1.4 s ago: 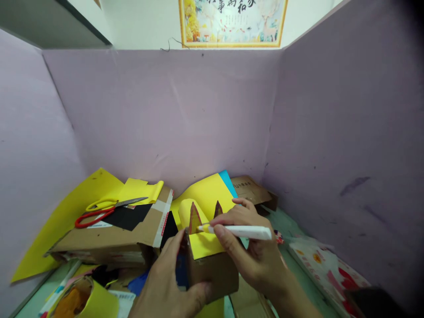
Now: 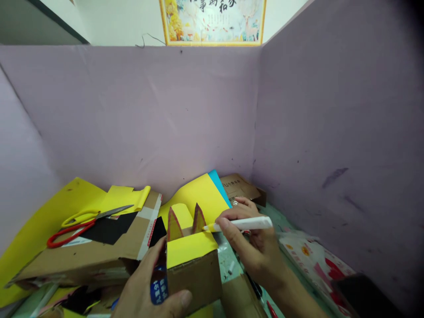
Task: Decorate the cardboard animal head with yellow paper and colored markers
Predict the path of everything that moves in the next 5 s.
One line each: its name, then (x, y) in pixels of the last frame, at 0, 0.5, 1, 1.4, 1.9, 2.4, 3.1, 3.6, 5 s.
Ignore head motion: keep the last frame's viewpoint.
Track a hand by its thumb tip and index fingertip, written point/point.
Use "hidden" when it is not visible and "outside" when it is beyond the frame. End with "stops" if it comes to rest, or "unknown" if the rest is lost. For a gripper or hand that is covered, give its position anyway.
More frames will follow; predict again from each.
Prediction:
cardboard animal head with pointed ears: hidden (195, 270) (195, 271) (196, 272) (195, 272) (198, 273) (198, 276) (198, 279) (187, 268)
white marker with yellow tip: (238, 224) (236, 228) (236, 224) (243, 222) (238, 225) (238, 240) (225, 246) (224, 247) (267, 233)
right hand: (222, 221)/(220, 233) (220, 224)/(219, 238) (220, 221)/(218, 230) (227, 217)/(223, 227) (223, 220)/(222, 234) (216, 234)/(210, 235) (206, 247)/(202, 248) (206, 248)/(198, 245) (244, 225)/(236, 219)

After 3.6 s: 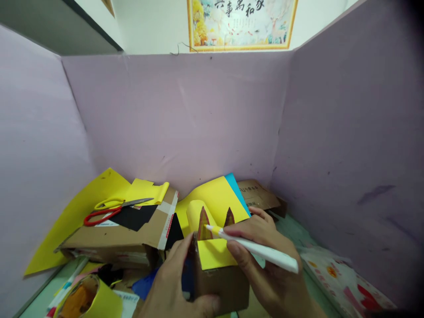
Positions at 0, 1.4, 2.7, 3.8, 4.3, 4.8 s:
cardboard animal head with pointed ears: (221, 274) (208, 262) (221, 271) (222, 275) stops
white marker with yellow tip: (252, 246) (300, 238) (254, 241) (249, 239) (252, 245) (253, 247)
left hand: (213, 289)/(205, 232) (203, 278)/(195, 232) (215, 289)/(201, 231) (215, 293)/(205, 233) (211, 295)/(204, 232) (211, 296)/(202, 234)
right hand: (232, 246)/(226, 241) (277, 228)/(267, 221) (238, 240)/(232, 232) (232, 234)/(230, 232) (233, 239)/(228, 240) (235, 244)/(227, 243)

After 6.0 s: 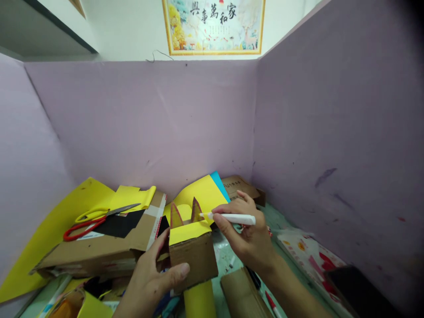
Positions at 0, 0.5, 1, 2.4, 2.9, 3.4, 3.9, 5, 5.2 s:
white marker with yellow tip: (228, 217) (229, 218) (229, 216) outside outside hidden hidden hidden hidden
white marker with red tip and orange band: (274, 308) (274, 308) (274, 308) outside (279, 237) (246, 206) (237, 213) (230, 218) (234, 215)
left hand: (188, 258)/(176, 227) (188, 259)/(176, 228) (189, 260)/(176, 227) (195, 264)/(185, 228) (194, 266)/(181, 227) stops
right hand: (216, 215)/(214, 219) (216, 215)/(215, 220) (217, 216)/(214, 219) outside (259, 218)/(244, 200) (226, 203)/(223, 202) (217, 210)/(212, 207) (211, 218)/(209, 220) (214, 214)/(210, 213)

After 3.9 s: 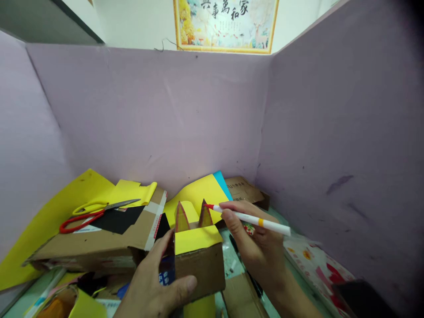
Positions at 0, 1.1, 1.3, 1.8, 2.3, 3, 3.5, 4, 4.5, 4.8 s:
white marker with red tip and orange band: (248, 218) (239, 222) (244, 220) (240, 222) (246, 219) (252, 217) (252, 219) (249, 220) (249, 219) (252, 217)
right hand: (225, 212)/(220, 210) (218, 221)/(215, 223) (221, 216)/(217, 215) (218, 221)/(215, 222) (225, 214)/(219, 213) (230, 213)/(225, 214) (228, 214)/(222, 213) (228, 215)/(222, 215) (227, 215)/(221, 217) (230, 215)/(224, 219)

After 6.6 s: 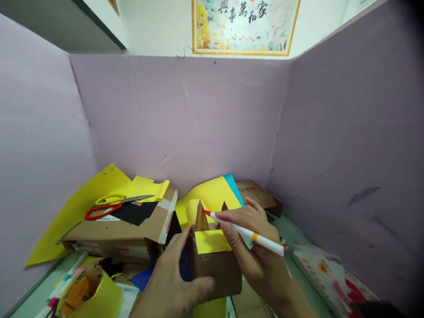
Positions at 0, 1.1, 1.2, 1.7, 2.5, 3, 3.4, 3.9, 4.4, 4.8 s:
cardboard animal head with pointed ears: (217, 261) (218, 261) (217, 262) (217, 263) (217, 262) (214, 259) (207, 251) (209, 252) (207, 247) (209, 250)
white marker with red tip and orange band: (244, 231) (251, 232) (243, 235) (242, 237) (240, 240) (255, 240) (341, 249) outside (287, 316) (287, 316)
left hand: (212, 275)/(202, 225) (210, 278)/(204, 227) (211, 280)/(205, 227) (215, 280)/(209, 225) (211, 276)/(204, 228) (210, 274)/(200, 224) (206, 261)/(194, 222) (207, 260)/(196, 225) (208, 261)/(200, 229) (208, 263)/(201, 229)
right hand: (227, 225)/(218, 222) (229, 226)/(220, 224) (225, 227)/(215, 221) (225, 230)/(215, 225) (221, 236)/(211, 236) (230, 234)/(221, 229) (303, 232)/(292, 219) outside/(276, 283) outside/(277, 297) outside

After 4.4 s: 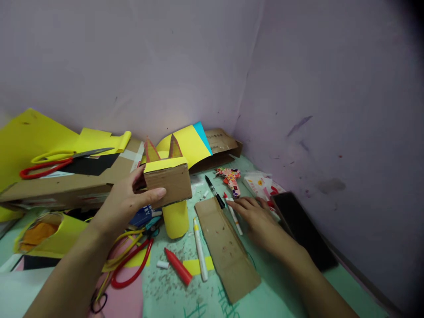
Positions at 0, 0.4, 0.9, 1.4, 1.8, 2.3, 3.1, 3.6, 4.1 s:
white marker with yellow tip: (200, 250) (200, 250) (203, 267) (241, 169) (218, 150) (205, 155) stops
right hand: (251, 222)/(226, 204) (216, 230)/(205, 235) (195, 252)/(200, 255) (210, 165)/(211, 168) (204, 147)/(200, 148) (194, 156)/(190, 150) (196, 155)/(191, 153) (196, 153)/(191, 150) (196, 153)/(193, 155)

